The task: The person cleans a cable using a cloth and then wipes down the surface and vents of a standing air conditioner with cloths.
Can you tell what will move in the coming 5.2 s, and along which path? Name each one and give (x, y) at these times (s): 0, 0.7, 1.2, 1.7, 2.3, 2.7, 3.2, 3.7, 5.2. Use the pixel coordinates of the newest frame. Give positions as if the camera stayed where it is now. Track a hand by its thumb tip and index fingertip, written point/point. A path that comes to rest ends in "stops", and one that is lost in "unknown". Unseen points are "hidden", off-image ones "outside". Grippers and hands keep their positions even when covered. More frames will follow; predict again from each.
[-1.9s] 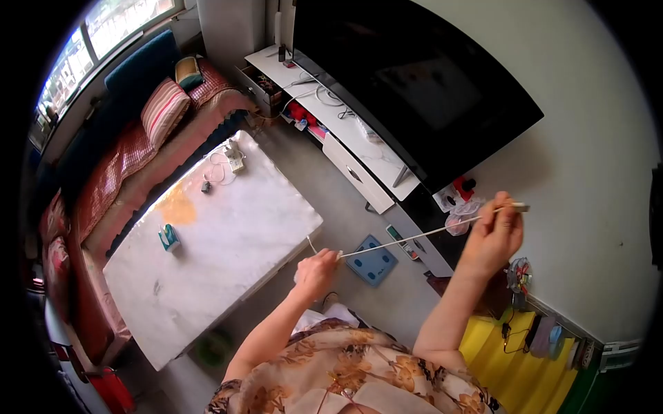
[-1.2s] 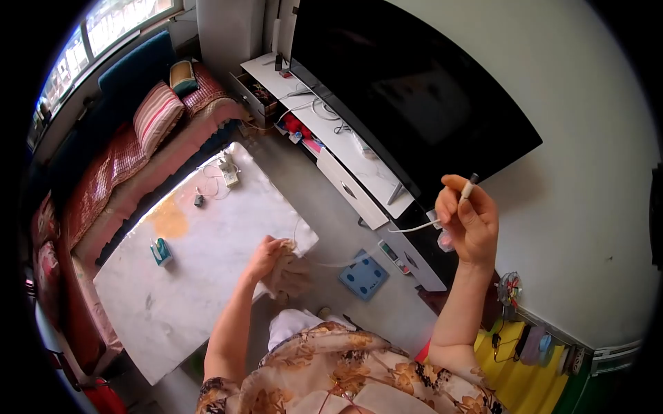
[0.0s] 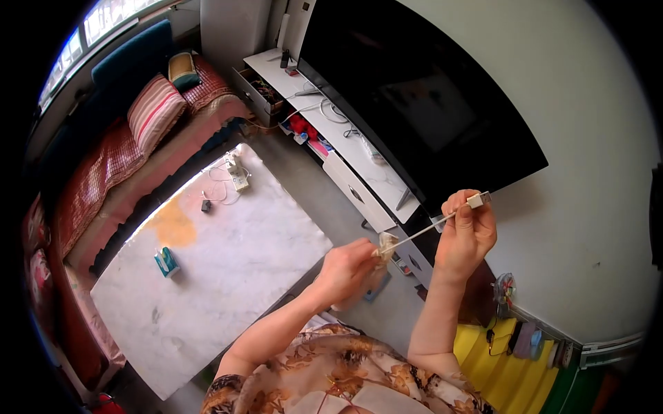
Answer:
white USB cable: (416, 234) (424, 170) (314, 298) (363, 259) (375, 250) (375, 271) (328, 251) (283, 240) (315, 249)
grey cloth: (359, 290) (271, 244) (303, 234) (251, 224) (271, 243) (285, 262) (313, 287) (317, 291) (323, 293)
crumpled yellowish wipe: (386, 245) (314, 221) (358, 233) (285, 209) (268, 207) (281, 225) (319, 246) (322, 250) (331, 254)
left hand: (377, 260)/(374, 258) (308, 236)/(305, 237) (343, 252)/(345, 241) (279, 225)/(280, 221) (262, 215)/(265, 210) (275, 239)/(284, 224) (309, 259)/(326, 245) (314, 250)/(323, 251) (325, 259)/(333, 262)
right hand: (466, 204)/(462, 201) (483, 219)/(481, 216) (355, 246)/(351, 260) (399, 276)/(398, 294) (417, 263)/(417, 277) (394, 250)/(382, 243) (337, 258)/(331, 252) (338, 268)/(333, 266) (345, 270)/(344, 267)

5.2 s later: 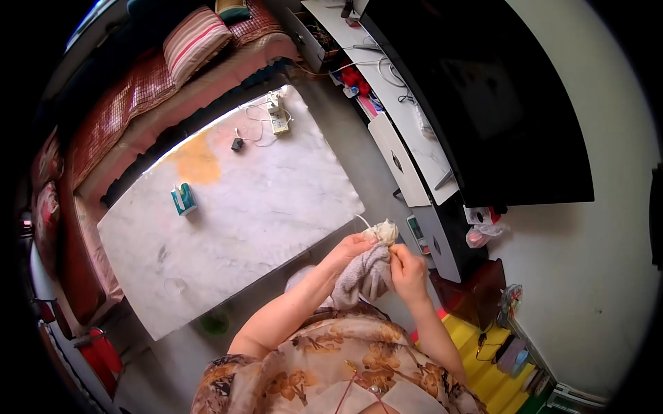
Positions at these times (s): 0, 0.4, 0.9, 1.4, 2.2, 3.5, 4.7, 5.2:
white USB cable: (365, 223) (377, 261) (373, 266) (397, 242) (387, 262) (382, 213) (393, 288) (451, 240)
grey cloth: (364, 274) (347, 253) (310, 217) (322, 213) (355, 247) (375, 269) (346, 213) (407, 273)
crumpled yellowish wipe: (382, 233) (354, 208) (310, 178) (327, 182) (362, 206) (396, 230) (357, 169) (440, 244)
left hand: (375, 237)/(381, 241) (346, 208)/(352, 215) (304, 178)/(310, 182) (317, 179)/(334, 189) (355, 205)/(362, 210) (387, 232)/(395, 236) (353, 176)/(359, 175) (434, 251)/(434, 250)
right hand: (393, 253)/(392, 250) (397, 291)/(395, 291) (416, 319)/(413, 319) (423, 284)/(417, 288) (400, 280)/(399, 279) (403, 251)/(400, 251) (417, 308)/(415, 302) (456, 242)/(453, 234)

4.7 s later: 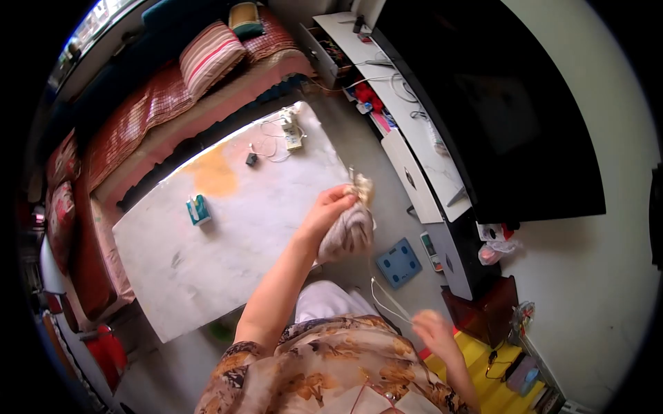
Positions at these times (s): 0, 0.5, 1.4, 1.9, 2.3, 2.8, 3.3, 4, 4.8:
white USB cable: (395, 305) (449, 261) (449, 292) (458, 286) (463, 293) (465, 280) (462, 276) (450, 271) (457, 282)
grey cloth: (348, 232) (403, 292) (374, 321) (361, 284) (364, 291) (391, 313) (419, 305) (368, 278) (363, 274)
crumpled yellowish wipe: (359, 188) (438, 264) (434, 294) (434, 285) (395, 252) (436, 287) (440, 272) (432, 266) (433, 279)
left hand: (355, 195)/(362, 195) (431, 271)/(432, 270) (413, 284)/(428, 289) (423, 295)/(421, 292) (381, 261)/(394, 255) (431, 289)/(437, 271) (440, 281)/(448, 260) (434, 277)/(438, 261) (422, 278)/(428, 272)
right hand: (418, 326)/(416, 321) (453, 263)/(451, 255) (462, 290)/(449, 291) (489, 282)/(481, 277) (532, 274)/(515, 271) (494, 269)/(474, 262) (479, 270)/(463, 269) (456, 272)/(456, 261) (483, 282)/(488, 280)

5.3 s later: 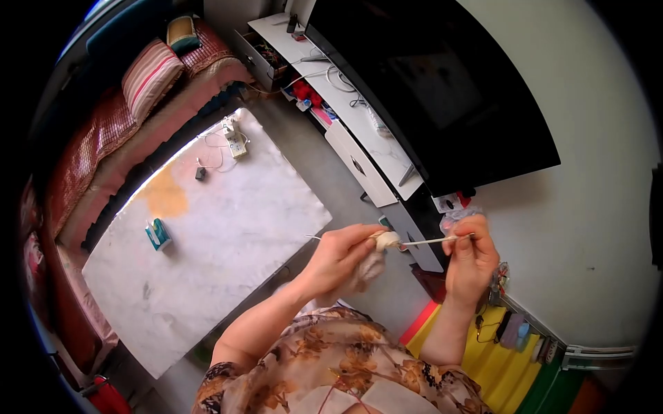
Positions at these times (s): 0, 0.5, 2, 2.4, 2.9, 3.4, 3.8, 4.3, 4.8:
white USB cable: (423, 242) (434, 249) (405, 248) (402, 245) (339, 215) (301, 238) (305, 241) (318, 238) (416, 268)
grey cloth: (363, 272) (311, 266) (283, 306) (260, 293) (285, 303) (307, 292) (314, 293) (338, 286) (334, 254)
crumpled yellowish wipe: (387, 241) (373, 253) (311, 277) (283, 267) (311, 268) (316, 254) (322, 257) (334, 249) (314, 223)
left hand: (371, 241)/(383, 230) (363, 254)/(364, 252) (301, 280)/(300, 279) (279, 271)/(281, 274) (306, 277)/(315, 288) (320, 259)/(329, 260) (327, 264)/(335, 264) (339, 253)/(345, 255) (320, 223)/(325, 222)
right hand: (462, 236)/(457, 232) (522, 240)/(516, 237) (529, 197)/(524, 195) (544, 215)/(540, 212) (397, 230)/(391, 228) (338, 265)/(331, 265) (340, 269)/(339, 262) (362, 269)/(363, 268) (474, 291)/(474, 289)

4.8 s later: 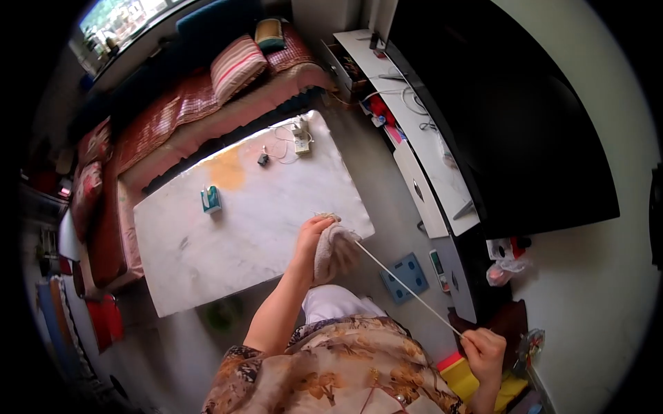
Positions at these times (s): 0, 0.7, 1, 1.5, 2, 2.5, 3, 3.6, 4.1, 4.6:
white USB cable: (408, 290) (430, 280) (432, 261) (534, 222) (469, 176) (459, 120) (438, 106) (377, 86) (364, 74) (351, 64)
grey cloth: (336, 252) (304, 222) (294, 214) (279, 212) (308, 197) (348, 164) (351, 175) (351, 172) (358, 71) (387, 64)
crumpled yellowish wipe: (328, 217) (283, 189) (288, 181) (273, 185) (286, 177) (326, 155) (330, 164) (314, 160) stops
left hand: (330, 217)/(336, 218) (287, 185)/(291, 185) (292, 182)/(295, 184) (270, 189)/(273, 187) (292, 181)/(293, 177) (339, 160)/(325, 149) (343, 165)/(320, 167) (335, 167)/(336, 170) (372, 79)/(373, 80) (388, 73)/(384, 61)
right hand: (466, 341)/(467, 338) (530, 346)/(530, 342) (544, 326)/(539, 328) (565, 233)/(563, 232) (528, 145)/(524, 164) (490, 106)/(488, 118) (469, 104)/(468, 110) (414, 81)/(413, 83) (387, 78)/(386, 79) (401, 55)/(398, 54)

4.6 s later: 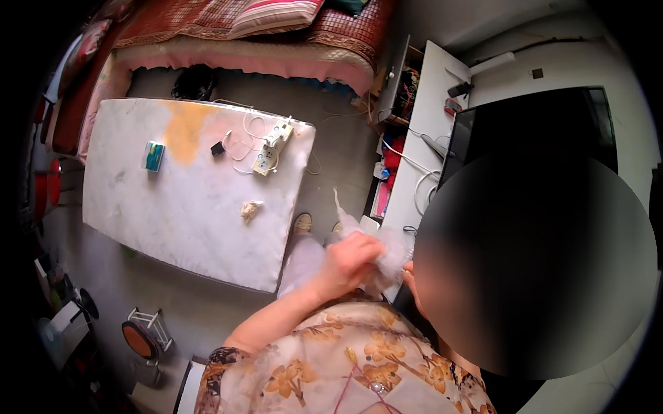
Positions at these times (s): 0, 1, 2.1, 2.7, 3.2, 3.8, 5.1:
white USB cable: (337, 200) hidden (347, 227) (410, 287) (403, 290) (334, 256) (428, 349)
grey cloth: (383, 252) (393, 279) (389, 259) (395, 277) (381, 295) (373, 297) (415, 349)
left hand: (370, 264)/(382, 248) (394, 277)/(408, 266) (408, 266)/(407, 252) (406, 287)/(408, 262) (394, 264)/(399, 255) (388, 279)/(390, 271) (424, 358)/(426, 336)
right hand: (408, 274)/(407, 268) (417, 276)/(413, 272) (409, 277)/(411, 261) (411, 291)/(417, 284) (404, 299)/(414, 294) (388, 307)/(392, 306) (433, 349)/(433, 344)

